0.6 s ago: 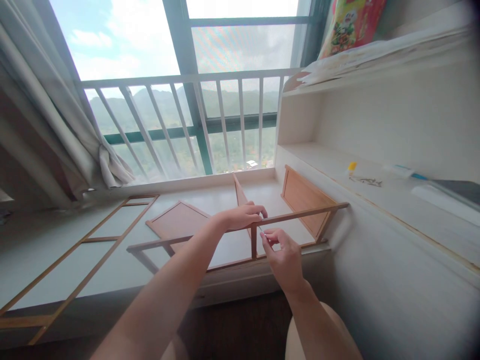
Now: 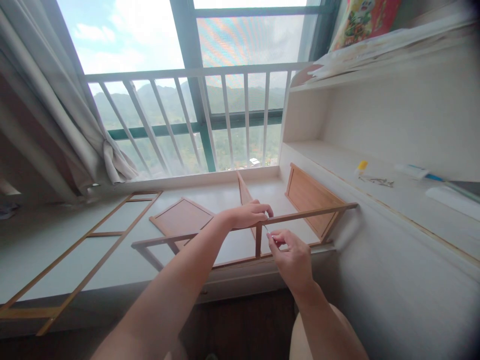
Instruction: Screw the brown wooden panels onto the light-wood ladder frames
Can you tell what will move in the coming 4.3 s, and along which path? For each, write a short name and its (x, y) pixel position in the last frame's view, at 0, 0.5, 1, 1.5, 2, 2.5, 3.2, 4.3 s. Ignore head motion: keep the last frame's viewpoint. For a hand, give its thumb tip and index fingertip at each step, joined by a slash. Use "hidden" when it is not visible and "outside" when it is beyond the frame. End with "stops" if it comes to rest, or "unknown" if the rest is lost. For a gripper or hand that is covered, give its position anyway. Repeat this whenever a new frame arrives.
right hand: (270, 237)/(272, 244) (268, 235)/(273, 251) (272, 230)/(265, 253) (272, 234)/(271, 253) (270, 235)/(269, 251) (266, 236)/(264, 255) (268, 238)/(270, 259) (269, 233)/(270, 252)

